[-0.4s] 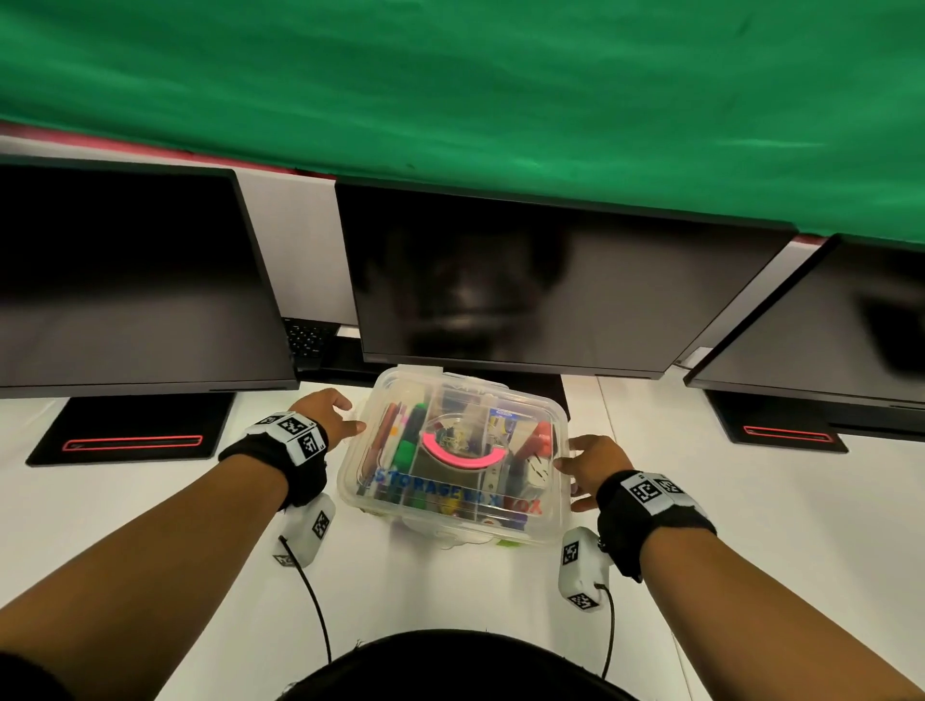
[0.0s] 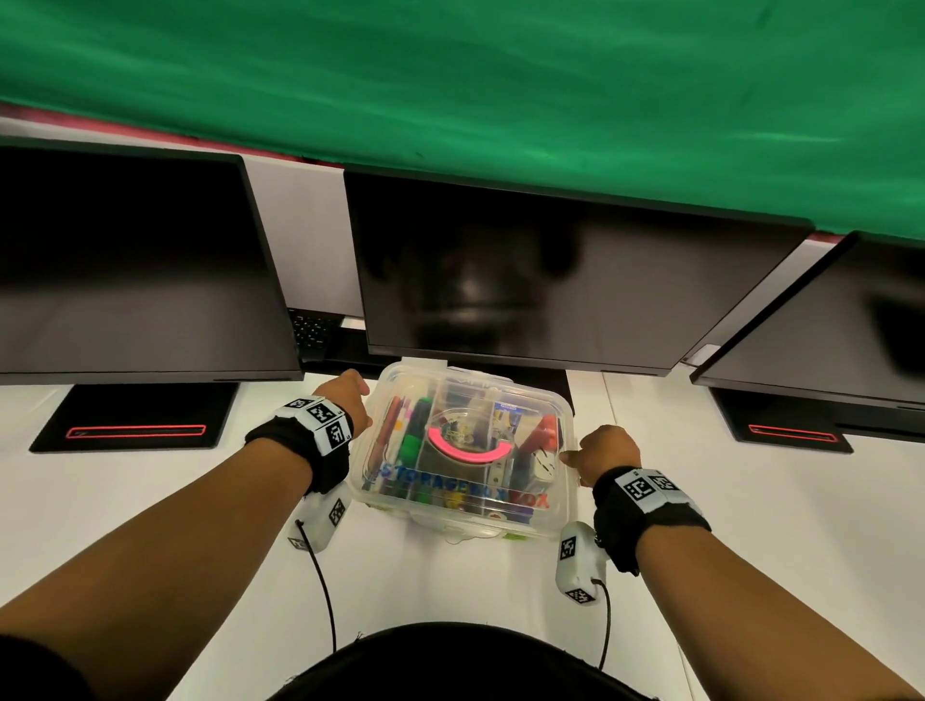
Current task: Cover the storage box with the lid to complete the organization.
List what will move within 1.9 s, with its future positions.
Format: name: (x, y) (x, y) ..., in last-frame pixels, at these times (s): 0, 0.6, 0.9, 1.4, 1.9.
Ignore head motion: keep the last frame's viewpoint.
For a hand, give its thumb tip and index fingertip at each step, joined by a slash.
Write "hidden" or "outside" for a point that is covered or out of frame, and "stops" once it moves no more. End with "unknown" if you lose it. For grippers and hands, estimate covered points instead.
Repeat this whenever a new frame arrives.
left hand: (368, 421)/(361, 392) (406, 442)/(411, 392) (457, 547)/(470, 450) (475, 536)/(470, 450) (479, 533)/(474, 451)
right hand: (558, 451)/(580, 465) (526, 421)/(544, 389) (495, 444)/(497, 373) (476, 429)/(480, 378) (485, 436)/(489, 374)

